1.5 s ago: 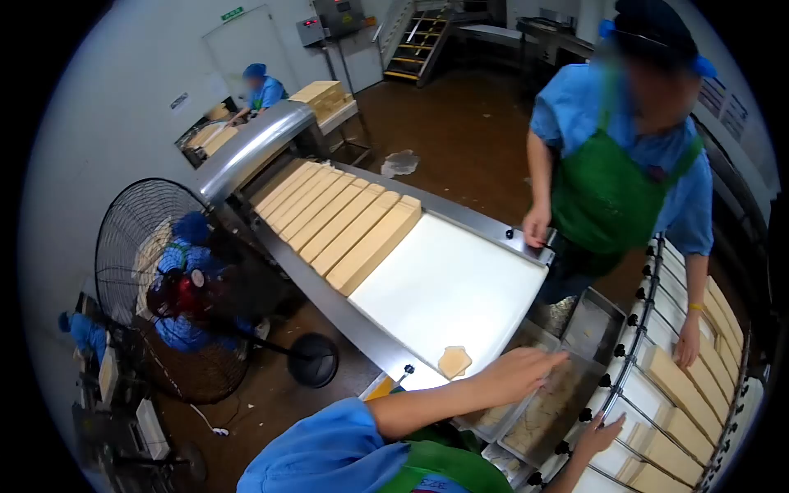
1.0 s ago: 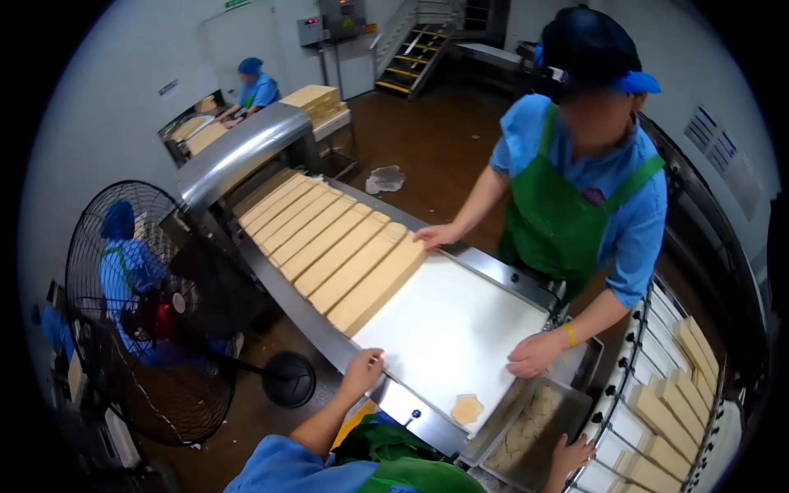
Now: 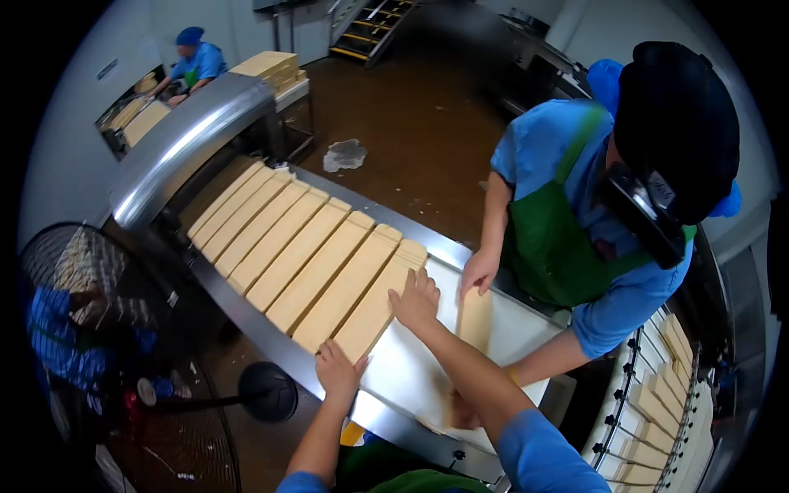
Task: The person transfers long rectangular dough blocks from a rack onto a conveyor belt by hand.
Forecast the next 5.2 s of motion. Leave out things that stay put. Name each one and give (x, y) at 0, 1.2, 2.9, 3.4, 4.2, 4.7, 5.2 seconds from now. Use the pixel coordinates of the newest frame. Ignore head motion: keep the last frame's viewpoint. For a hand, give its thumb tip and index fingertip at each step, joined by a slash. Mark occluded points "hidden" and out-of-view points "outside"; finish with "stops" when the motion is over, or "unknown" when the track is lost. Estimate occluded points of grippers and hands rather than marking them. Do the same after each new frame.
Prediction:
long rectangular dough block: (380, 302) (567, 413) hidden hidden hidden hidden hidden
long rectangular dough block: (320, 271) (320, 271) (320, 271) (320, 271) (320, 271) (386, 299) (387, 295)
left hand: (365, 359)/(328, 340) (510, 429)/(523, 399) (571, 451)/(583, 436) (616, 440)/(617, 427) (400, 387)/(376, 372) (369, 360)/(337, 332) (371, 357)/(336, 329)
right hand: (392, 293)/(412, 270) (586, 406)/(598, 412) (617, 452)/(630, 449) (598, 443)/(611, 435) (581, 438)/(590, 431) (449, 367)/(460, 345) (387, 257)/(408, 238)

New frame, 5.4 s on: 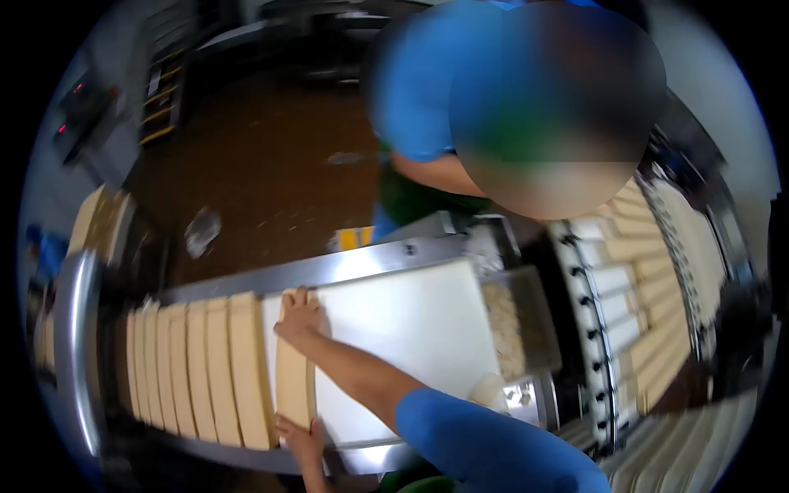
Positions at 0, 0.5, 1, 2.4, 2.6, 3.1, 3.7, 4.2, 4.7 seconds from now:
long rectangular dough block: (293, 367) (503, 329) (605, 279) (641, 273) stops
left hand: (316, 422)/(274, 417) (462, 378)/(442, 356) (591, 298)/(595, 272) (527, 429)/(533, 417) (519, 428)/(526, 415) (515, 430)/(522, 418) (514, 433)/(523, 421) (512, 436)/(522, 420) (514, 439)/(517, 427)
right hand: (281, 324)/(292, 297) (508, 300)/(539, 289) (624, 268)/(626, 275) (576, 318)/(581, 292) (577, 317)/(582, 292) (652, 290)/(632, 286) unknown

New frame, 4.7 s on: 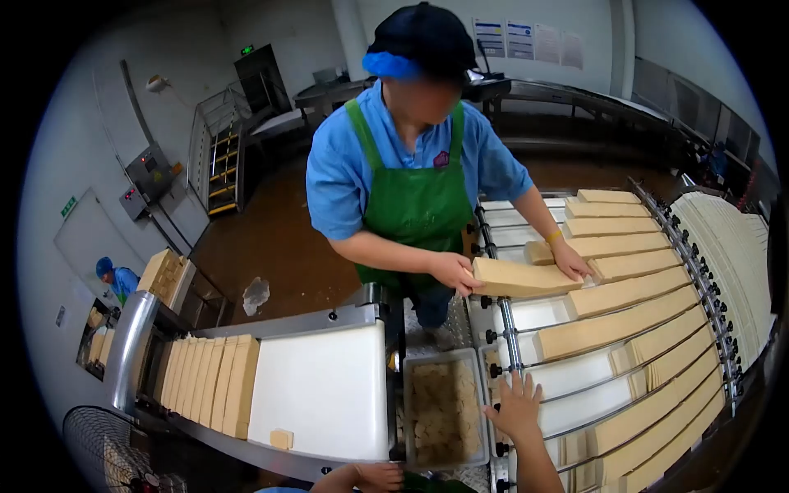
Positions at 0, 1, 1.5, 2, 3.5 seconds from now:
long rectangular dough block: (242, 386) (242, 386) (234, 380) (239, 384) (590, 400)
left hand: outside/(397, 486) (281, 434)/(262, 424) (249, 424)/(228, 419) (255, 426)/(231, 417) (531, 429)/(544, 405)
right hand: (486, 408)/(501, 386) (393, 386)/(388, 359) (280, 380)/(286, 370) (239, 354)/(247, 338) (633, 376)/(636, 372)

